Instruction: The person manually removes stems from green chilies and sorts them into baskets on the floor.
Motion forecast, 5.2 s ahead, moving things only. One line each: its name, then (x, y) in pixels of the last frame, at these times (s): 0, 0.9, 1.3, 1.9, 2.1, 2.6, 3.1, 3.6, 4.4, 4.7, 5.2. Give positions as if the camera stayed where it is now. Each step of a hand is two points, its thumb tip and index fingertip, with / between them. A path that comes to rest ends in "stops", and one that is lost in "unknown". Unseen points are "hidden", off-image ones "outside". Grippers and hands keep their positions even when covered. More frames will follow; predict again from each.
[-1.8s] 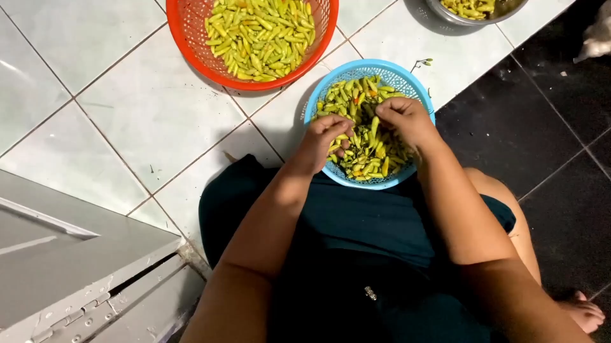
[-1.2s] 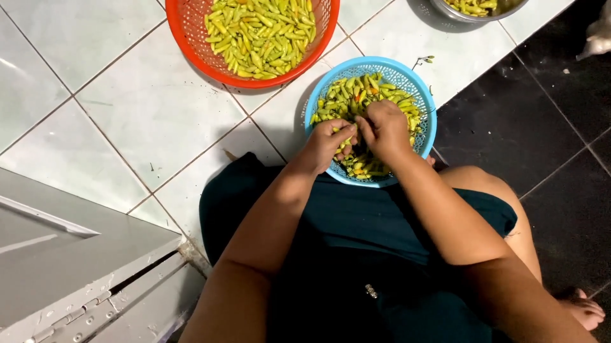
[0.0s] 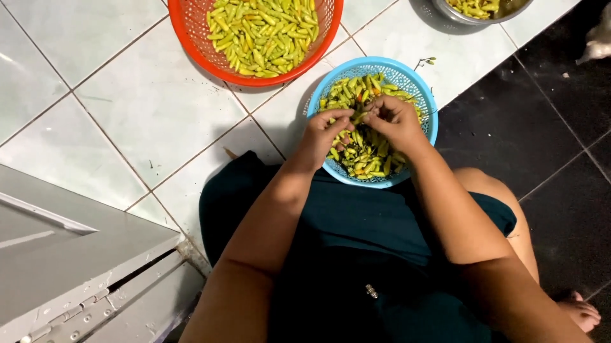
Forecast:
left hand: (346, 117)/(352, 114) (356, 125)/(361, 133) (343, 113)/(351, 112) (356, 129)/(357, 133) (355, 126)/(354, 130) (346, 115)/(345, 120) (349, 120)/(358, 121) (359, 130)/(364, 131) (348, 120)/(352, 124) (356, 129)/(356, 127) (359, 137)/(356, 135)
right hand: (365, 119)/(368, 113) (368, 112)/(373, 116) (364, 146)/(370, 127) (367, 126)/(369, 123) (371, 125)/(373, 122) (387, 124)/(387, 103) (390, 108)/(386, 105) (366, 122)/(368, 117) (367, 130)/(370, 117) (366, 127)/(369, 125) (367, 130)/(372, 131)

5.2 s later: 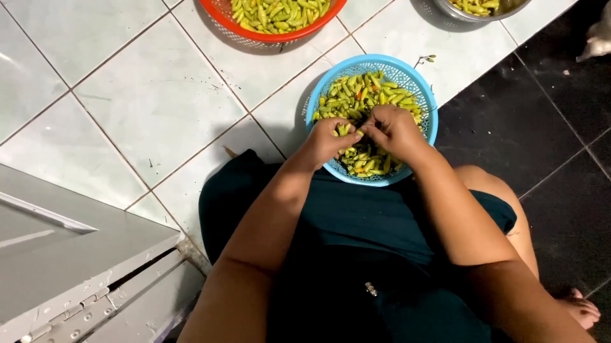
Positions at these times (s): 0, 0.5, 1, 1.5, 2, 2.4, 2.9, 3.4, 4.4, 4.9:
handful of green chilies: (345, 131) (333, 130) (334, 132) (339, 129) (323, 122) (330, 127) stops
left hand: (358, 135)/(354, 134) (338, 116)/(343, 115) (347, 122)/(351, 121) (354, 127)/(358, 126) (328, 105)/(330, 108) (329, 102)/(339, 109) (348, 118)/(350, 119) stops
right hand: (365, 128)/(371, 129) (383, 120)/(385, 110) (382, 122)/(384, 117) (369, 129)/(374, 128) (361, 137)/(360, 137) (357, 120)/(362, 115) (359, 123)/(361, 115) (366, 112)/(371, 114) (356, 125)/(359, 120) (362, 123)/(368, 123)

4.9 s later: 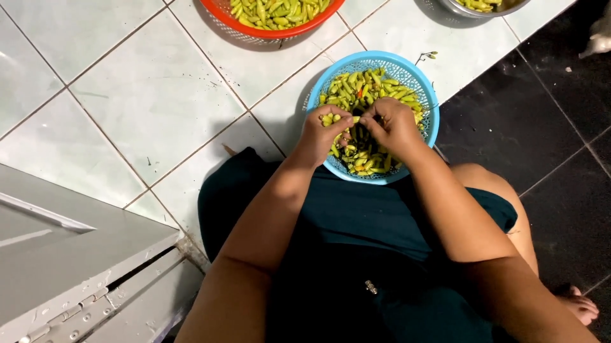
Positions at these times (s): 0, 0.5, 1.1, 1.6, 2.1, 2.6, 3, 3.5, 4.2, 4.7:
left hand: (350, 119)/(351, 119) (331, 103)/(334, 101) (353, 120)/(353, 121) (353, 119)/(352, 121) (332, 104)/(332, 108) (329, 107)/(330, 107) (333, 108)/(337, 101) (347, 115)/(349, 114) (348, 121)/(350, 117) (352, 124)/(354, 121)
right hand: (363, 121)/(369, 121) (357, 136)/(360, 125) (362, 119)/(366, 116) (362, 112)/(367, 117) (359, 133)/(360, 120) (353, 116)/(357, 108) (354, 116)/(356, 108) (376, 115)/(374, 107) (367, 124)/(371, 123) (366, 121)/(371, 125)

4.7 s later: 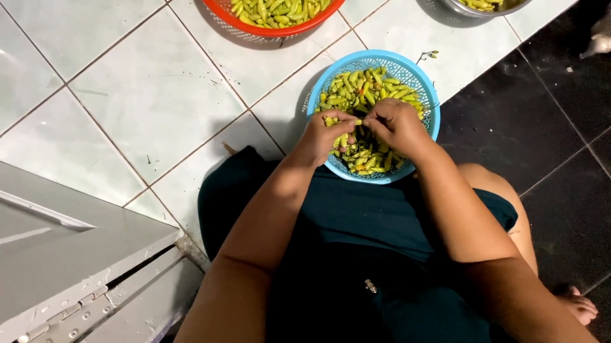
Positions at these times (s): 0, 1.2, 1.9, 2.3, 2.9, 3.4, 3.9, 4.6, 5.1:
handful of green and orange chilies: hidden hidden hidden hidden (349, 108) (353, 121) (344, 123) (346, 120) (334, 112)
left hand: (353, 122)/(355, 120) outside (308, 88)/(316, 83) (336, 89)/(339, 83) (355, 112)/(347, 105) (361, 123)/(355, 122) (356, 121)/(348, 119) (360, 126)/(355, 121) (347, 117)/(342, 118)
right hand: (368, 120)/(373, 123) (337, 160)/(335, 156) (364, 104)/(371, 91) (373, 113)/(382, 102) (368, 113)/(368, 109) (363, 113)/(368, 114) (381, 97)/(385, 95) (362, 117)/(365, 120) (370, 108)/(373, 107)

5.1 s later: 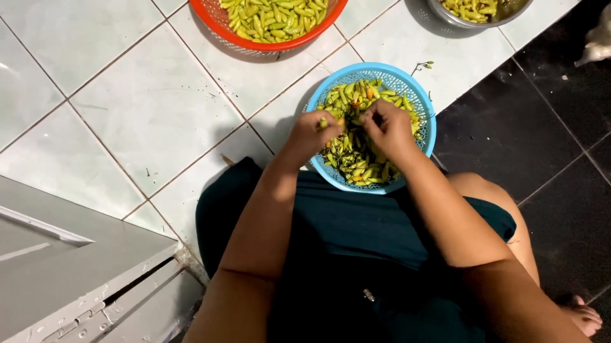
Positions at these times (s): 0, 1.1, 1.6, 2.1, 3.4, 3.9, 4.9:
left hand: (342, 128)/(337, 129) (350, 130)/(347, 129) (345, 138)/(338, 139) (341, 123)/(341, 127) (334, 112)/(339, 120) (347, 125)/(351, 125) (353, 131)/(346, 134)
right hand: (365, 120)/(367, 118) (354, 121)/(358, 124) (350, 123)/(357, 130) (393, 117)/(399, 108) (359, 141)/(363, 136) (372, 123)/(373, 117) (355, 120)/(362, 124)

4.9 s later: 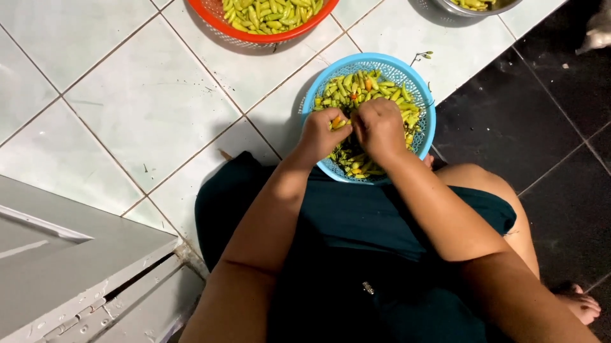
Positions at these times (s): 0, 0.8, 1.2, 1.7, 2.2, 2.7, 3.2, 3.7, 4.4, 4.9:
handful of green and orange chilies: (338, 124) (334, 130) (336, 131) (332, 121) (325, 118) (326, 113) (325, 114) (345, 114) stops
left hand: (351, 124)/(345, 127) (346, 118)/(347, 122) (349, 122)/(347, 125) (345, 123)/(338, 117) (335, 126)/(337, 119) (324, 106)/(326, 100) (328, 108)/(336, 98) (361, 125)/(354, 117) (353, 110)/(354, 107) (354, 115)/(354, 112)
right hand: (354, 113)/(361, 117) (363, 135)/(372, 123) (363, 130)/(368, 125) (360, 119)/(358, 117) (357, 118)/(359, 119) (363, 107)/(364, 107) (368, 118)/(379, 107) (370, 117)/(376, 116) (368, 125)/(374, 117) (367, 119)/(363, 108)

